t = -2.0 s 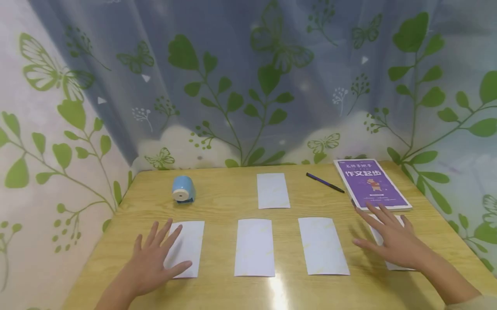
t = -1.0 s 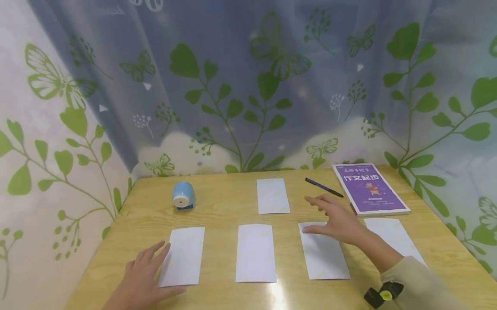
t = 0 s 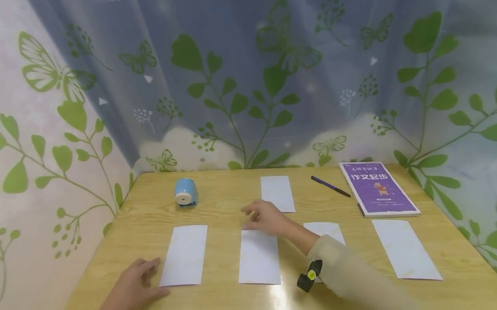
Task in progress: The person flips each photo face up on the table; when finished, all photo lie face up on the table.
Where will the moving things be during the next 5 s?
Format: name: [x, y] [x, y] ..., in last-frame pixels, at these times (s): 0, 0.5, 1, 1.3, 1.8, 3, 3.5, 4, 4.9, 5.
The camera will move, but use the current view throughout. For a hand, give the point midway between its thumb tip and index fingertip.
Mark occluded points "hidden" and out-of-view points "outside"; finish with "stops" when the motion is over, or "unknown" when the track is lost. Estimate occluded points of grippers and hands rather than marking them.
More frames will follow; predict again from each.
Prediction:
left hand: [170, 268] [169, 272] [169, 273] [171, 272] [173, 270] [177, 268] [179, 275] [182, 267] [229, 262] [233, 265]
right hand: [243, 216] [218, 220] [205, 225] [204, 226] [206, 229] [188, 222] [183, 229] [183, 223] [231, 223] [239, 223]

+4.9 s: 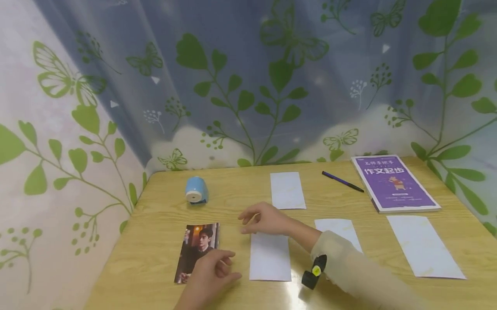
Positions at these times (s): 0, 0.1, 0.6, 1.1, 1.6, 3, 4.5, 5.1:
left hand: [239, 260] [243, 262] [257, 270] [259, 269] [260, 263] [256, 268] [266, 243] [295, 227]
right hand: [241, 221] [249, 221] [276, 224] [281, 225] [285, 221] [252, 221] [276, 214] [316, 218]

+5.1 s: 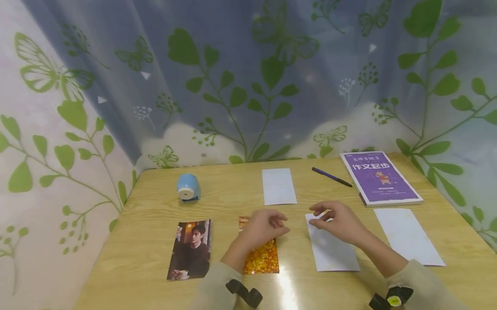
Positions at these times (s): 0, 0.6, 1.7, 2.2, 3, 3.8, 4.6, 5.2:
photo of a steak dish: [332, 245] [332, 245] [332, 240] [330, 220] [324, 237] [320, 244] [325, 231] [325, 231]
left hand: [287, 222] [310, 215] [312, 214] [309, 200] [321, 201] [328, 213] [369, 213] [380, 214]
right hand: [307, 213] [329, 235] [337, 261] [354, 241] [340, 244] [335, 257] [390, 258] [411, 251]

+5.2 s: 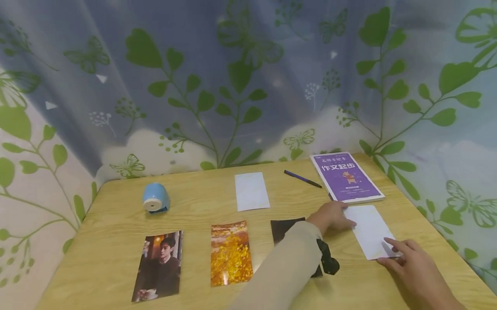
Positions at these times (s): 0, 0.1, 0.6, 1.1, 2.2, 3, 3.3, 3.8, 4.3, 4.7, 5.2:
photo of a mountain landscape: [372, 232] [372, 231] [366, 230] [365, 219] [361, 239] [358, 238] stops
left hand: [348, 212] [346, 213] [343, 214] [344, 207] [340, 216] [335, 216] [302, 198] [252, 179] [239, 174] stops
right hand: [376, 246] [375, 245] [367, 247] [368, 234] [375, 247] [364, 241] [339, 232] [293, 211] [266, 204] [259, 202] [255, 204]

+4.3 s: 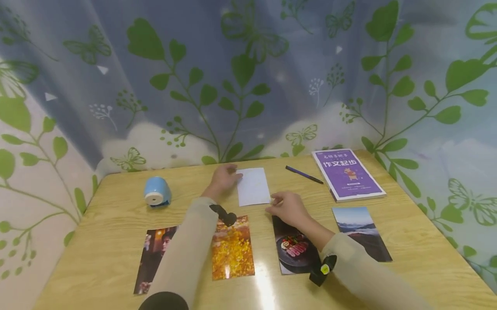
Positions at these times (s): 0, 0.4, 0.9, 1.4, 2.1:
reddish-brown photo: [253, 187] [253, 186] [249, 189] [247, 177] hidden
right hand: [268, 200] [260, 197] [256, 200] [256, 190] unknown

